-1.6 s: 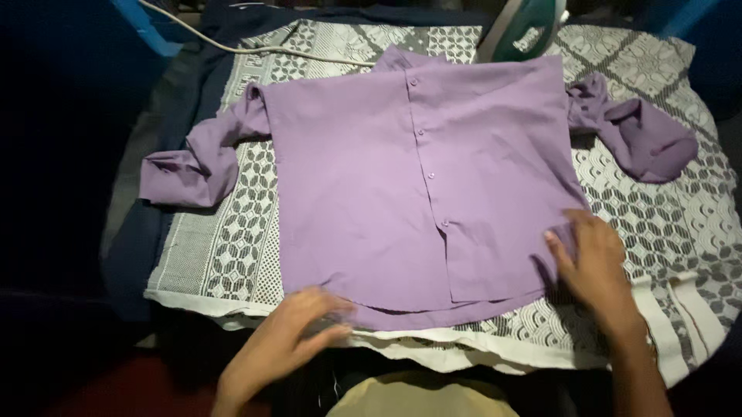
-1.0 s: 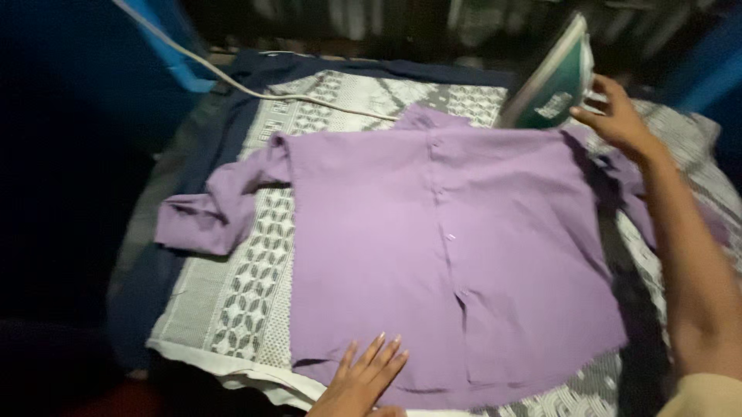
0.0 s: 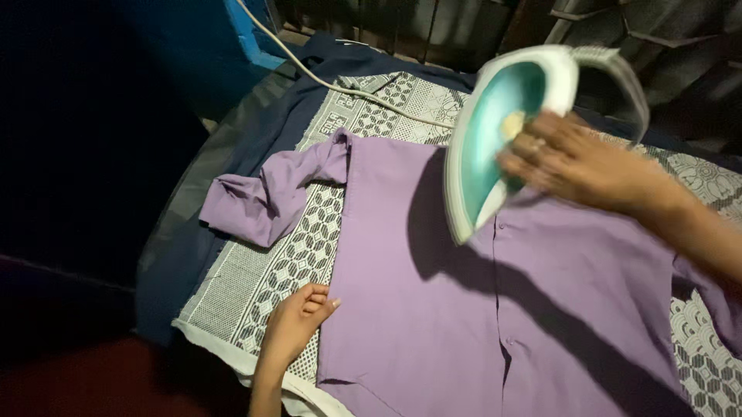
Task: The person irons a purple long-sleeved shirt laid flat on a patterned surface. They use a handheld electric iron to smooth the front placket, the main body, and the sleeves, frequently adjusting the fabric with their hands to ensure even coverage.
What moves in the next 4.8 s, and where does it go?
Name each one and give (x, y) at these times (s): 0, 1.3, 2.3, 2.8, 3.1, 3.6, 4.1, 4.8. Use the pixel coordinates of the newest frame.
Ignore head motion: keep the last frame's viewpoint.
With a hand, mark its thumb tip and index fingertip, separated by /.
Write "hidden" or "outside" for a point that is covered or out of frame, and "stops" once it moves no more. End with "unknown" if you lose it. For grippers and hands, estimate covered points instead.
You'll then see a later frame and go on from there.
green and white electric iron: (510, 133) (446, 258) (469, 334) (464, 354) (463, 374) (462, 399) (430, 401) (392, 383)
purple long-sleeved shirt: (493, 276) (493, 276) (493, 276) (493, 276) (493, 276) (493, 276) (494, 286) (498, 299)
left hand: (339, 303)/(329, 296) (348, 330)/(324, 283) (341, 321)/(326, 288) (340, 324)/(327, 290) (337, 356)/(313, 299) (336, 360)/(313, 312) (325, 369)/(315, 331) (320, 371)/(323, 352)
right hand: (536, 175)/(498, 157) (475, 258)/(438, 257) (509, 339)/(478, 340) (518, 390)/(469, 348) (517, 386)/(471, 369) (518, 415)/(472, 393) outside/(442, 399) (418, 408)/(382, 380)

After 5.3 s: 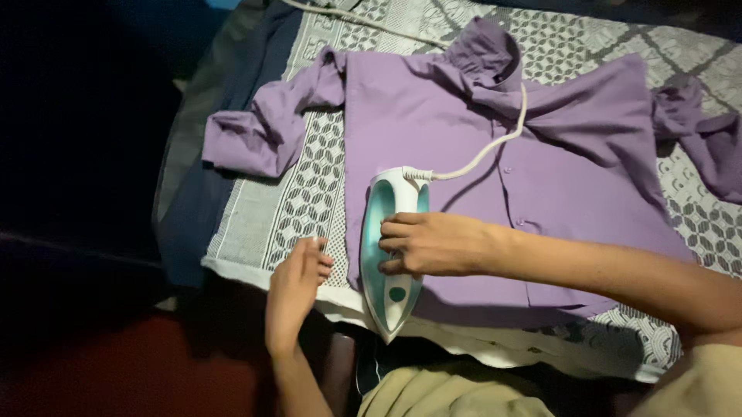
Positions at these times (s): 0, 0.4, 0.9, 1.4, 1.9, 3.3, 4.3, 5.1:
green and white electric iron: (393, 249) (457, 227) (431, 214) (376, 187) (380, 188) (425, 128) (368, 108) (460, 225)
left hand: (315, 244)/(326, 242) (321, 246)/(317, 244) (342, 252)/(337, 245) (346, 264)/(338, 248) (341, 269)/(336, 250) (372, 256)/(347, 229) (375, 260)/(349, 232) (360, 200)/(353, 175)
right hand: (413, 271)/(384, 268) (492, 245)/(447, 241) (456, 235)/(425, 227) (390, 201)/(359, 203) (395, 210)/(365, 205) (436, 145)/(408, 133) (362, 124)/(337, 112) (476, 237)/(446, 231)

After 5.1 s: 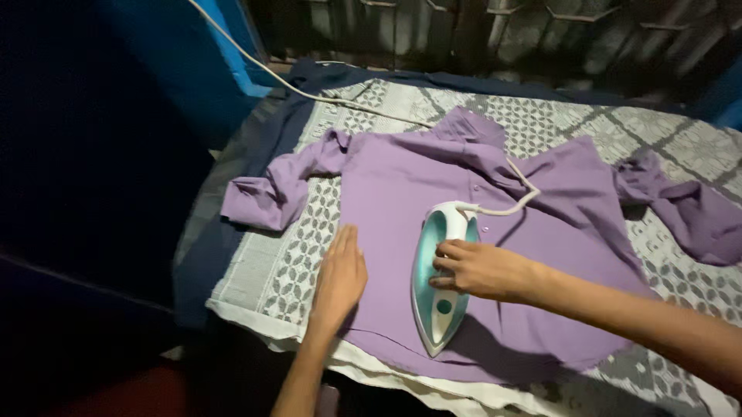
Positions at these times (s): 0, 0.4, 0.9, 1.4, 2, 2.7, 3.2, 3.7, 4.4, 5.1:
green and white electric iron: (444, 273) (444, 238) (458, 295) (564, 95) (581, 88) (592, 105) stops
purple long-sleeved shirt: (485, 232) (485, 232) (485, 232) (485, 232) (485, 232) (475, 238) (468, 270) (469, 275) (456, 267) (475, 271)
left hand: (356, 251)/(350, 229) (375, 235)/(366, 212) (380, 235)/(367, 211) (382, 237)/(366, 210) (379, 230)/(364, 203) (352, 279)/(352, 267) (324, 355)/(322, 326) (288, 287)/(269, 276) (334, 163)/(333, 163) (525, 258)/(524, 249)
right hand: (460, 285)/(432, 280) (452, 252)/(425, 246) (465, 300)/(445, 294) (601, 94)/(605, 66) (598, 101)/(612, 92) (607, 303)/(650, 299) (670, 385)/(682, 375) (679, 320)/(693, 324) (583, 189)/(595, 190) outside/(630, 339)

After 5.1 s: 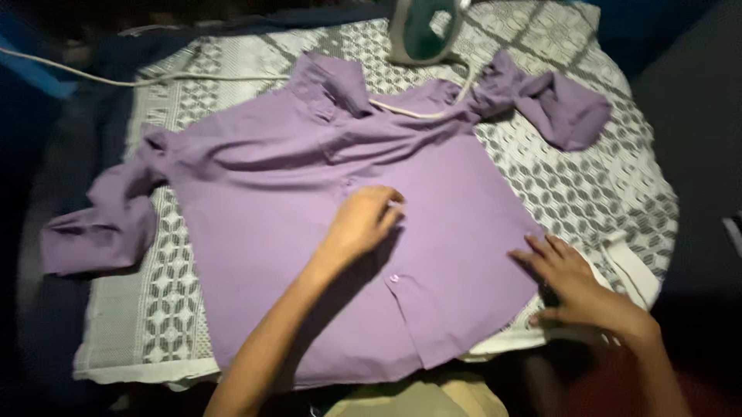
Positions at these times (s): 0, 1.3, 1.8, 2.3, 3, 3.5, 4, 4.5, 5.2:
green and white electric iron: (427, 25) (427, 25) (427, 25) (427, 25) (427, 25) (427, 25) outside outside (402, 202)
left hand: (399, 212)/(398, 202) (470, 351)/(465, 327) (399, 231)/(371, 198) (381, 172)/(376, 159) (366, 169)/(350, 139) (269, 205)/(268, 192) (196, 224)/(207, 217) (214, 226)/(223, 223) (216, 231)/(225, 228)
right hand: (529, 326)/(512, 249) (548, 260)/(573, 247) (421, 178)/(413, 148) (413, 177)/(406, 154) (422, 213)/(415, 174) (455, 91)/(473, 51) (433, 0)/outside outside (447, 197)/(405, 194)

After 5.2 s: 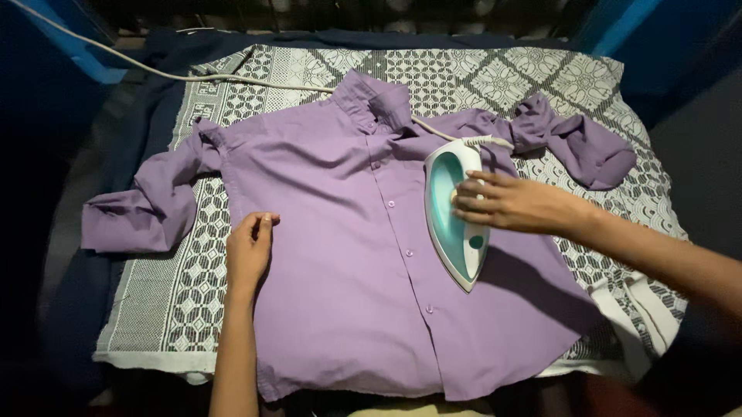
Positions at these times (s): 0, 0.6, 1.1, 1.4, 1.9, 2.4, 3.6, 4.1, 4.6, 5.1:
green and white electric iron: (457, 211) (434, 220) (437, 213) (461, 213) (503, 206) (534, 232) (516, 295) (486, 312) (486, 305) (532, 267)
left hand: (267, 216)/(273, 216) (268, 216)/(273, 216) (268, 213)/(274, 214) (275, 220)/(276, 215) (428, 226)/(423, 204) (430, 230)/(417, 201) (407, 253)/(398, 230) (397, 254)/(392, 233) (393, 252)/(391, 234) (441, 289)/(435, 264)
right hand: (493, 215)/(453, 206) (469, 221)/(433, 221) (466, 215)/(435, 215) (486, 215)/(458, 215) (522, 212)/(502, 203) (567, 258)/(538, 235) (589, 319)/(553, 309) (531, 339)/(480, 321) (513, 331)/(470, 328) (582, 288)/(535, 281)

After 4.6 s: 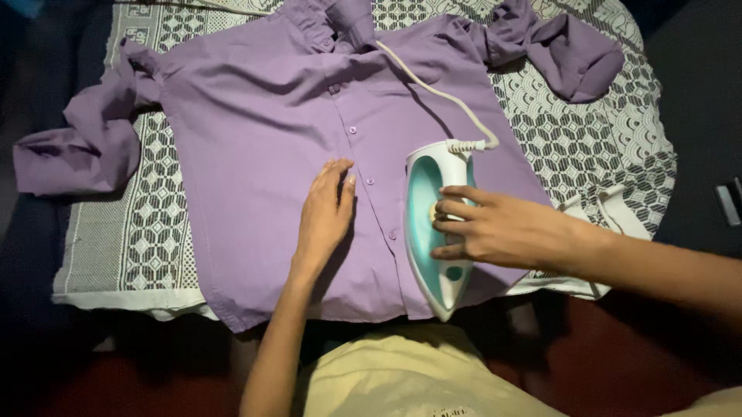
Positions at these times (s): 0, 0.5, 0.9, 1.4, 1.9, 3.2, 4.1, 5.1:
green and white electric iron: (441, 225) (490, 185) (486, 159) (432, 147) (393, 109) (527, 39) outside outside
purple long-sleeved shirt: (355, 168) (355, 168) (355, 168) (355, 168) (355, 168) (355, 168) (355, 168) (363, 203)
left hand: (349, 180)/(347, 162) (401, 218)/(395, 192) (418, 238)/(403, 201) (355, 215)/(341, 186) (340, 206)/(326, 179) (448, 182)/(425, 144) (474, 189)/(457, 140) (187, 373)/(182, 349)
right hand: (470, 252)/(427, 253) (539, 207)/(495, 204) (537, 173)/(490, 178) (468, 157)/(428, 170) (412, 116)/(384, 127) (599, 32)/(564, 1) outside (542, 294)/(544, 285)

